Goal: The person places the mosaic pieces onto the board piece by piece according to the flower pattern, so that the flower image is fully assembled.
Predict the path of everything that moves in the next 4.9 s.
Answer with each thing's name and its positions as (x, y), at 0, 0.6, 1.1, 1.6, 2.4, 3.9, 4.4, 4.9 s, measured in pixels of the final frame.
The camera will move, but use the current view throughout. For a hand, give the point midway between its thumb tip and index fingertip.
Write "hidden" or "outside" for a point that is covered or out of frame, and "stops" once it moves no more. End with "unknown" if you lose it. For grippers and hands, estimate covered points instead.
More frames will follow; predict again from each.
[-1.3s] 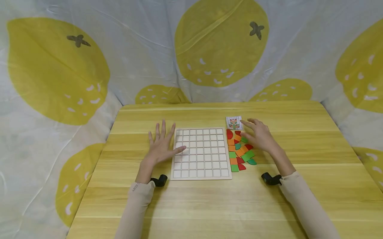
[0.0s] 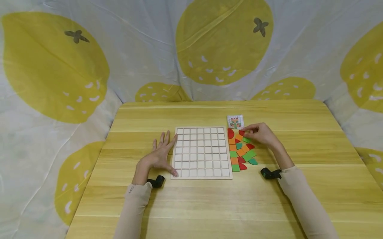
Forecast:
red quarter-circle tile: (241, 133) (242, 136) (242, 135) (242, 136) (243, 134) (209, 137) stops
right hand: (239, 134) (242, 134) (242, 137) (240, 136) (241, 135) (206, 137) stops

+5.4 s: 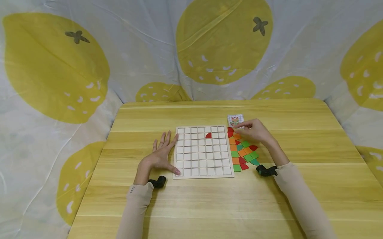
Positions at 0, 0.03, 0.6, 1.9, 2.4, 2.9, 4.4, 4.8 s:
right hand: (231, 131) (232, 132) (236, 140) (237, 142) (239, 143) (237, 141) stops

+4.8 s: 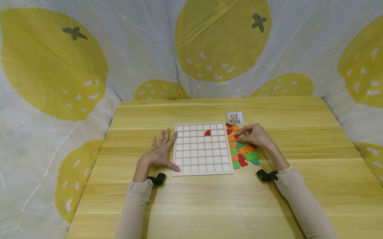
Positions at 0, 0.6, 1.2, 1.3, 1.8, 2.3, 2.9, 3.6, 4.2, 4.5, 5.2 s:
red triangle tile: (236, 136) (225, 133) (201, 132) stops
right hand: (233, 139) (221, 135) (197, 134) (196, 133) (197, 134) (197, 133) (197, 132) (225, 129) (228, 126) (229, 128) (225, 126)

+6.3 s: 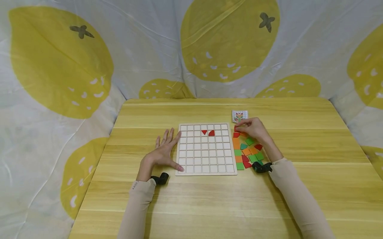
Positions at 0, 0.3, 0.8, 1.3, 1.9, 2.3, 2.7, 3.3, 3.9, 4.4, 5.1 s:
red quarter-circle tile: (236, 128) (238, 128) (238, 128) (239, 129) (239, 129) (239, 129) (227, 126) (198, 132) stops
right hand: (232, 128) (234, 128) (233, 128) (236, 130) (235, 129) (235, 129) (222, 127) (193, 134) (193, 134) (203, 134) (243, 135)

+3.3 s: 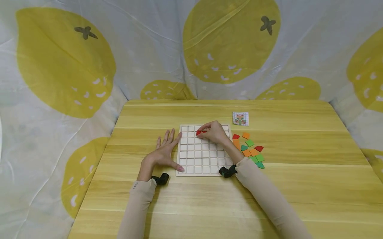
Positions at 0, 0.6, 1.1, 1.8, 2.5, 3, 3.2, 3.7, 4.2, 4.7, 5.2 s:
orange square tile: (245, 135) (245, 135) (245, 135) (247, 135) (249, 140) (248, 138) (248, 138) (242, 135) (217, 139) (214, 138) (213, 139)
right hand: (194, 134) (194, 135) (204, 135) (243, 136) (245, 141) (244, 140) (245, 140) (240, 137) (216, 139) (213, 139) (210, 140)

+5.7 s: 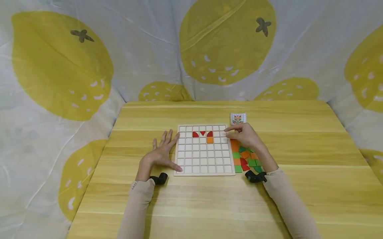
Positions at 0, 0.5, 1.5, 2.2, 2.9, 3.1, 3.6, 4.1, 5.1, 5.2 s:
orange square tile: (235, 143) (235, 143) (237, 141) (224, 139) (205, 140) stops
right hand: (222, 134) (235, 143) (235, 142) (221, 140) (202, 141) (202, 141) (200, 141) (226, 140) (235, 142) (235, 142)

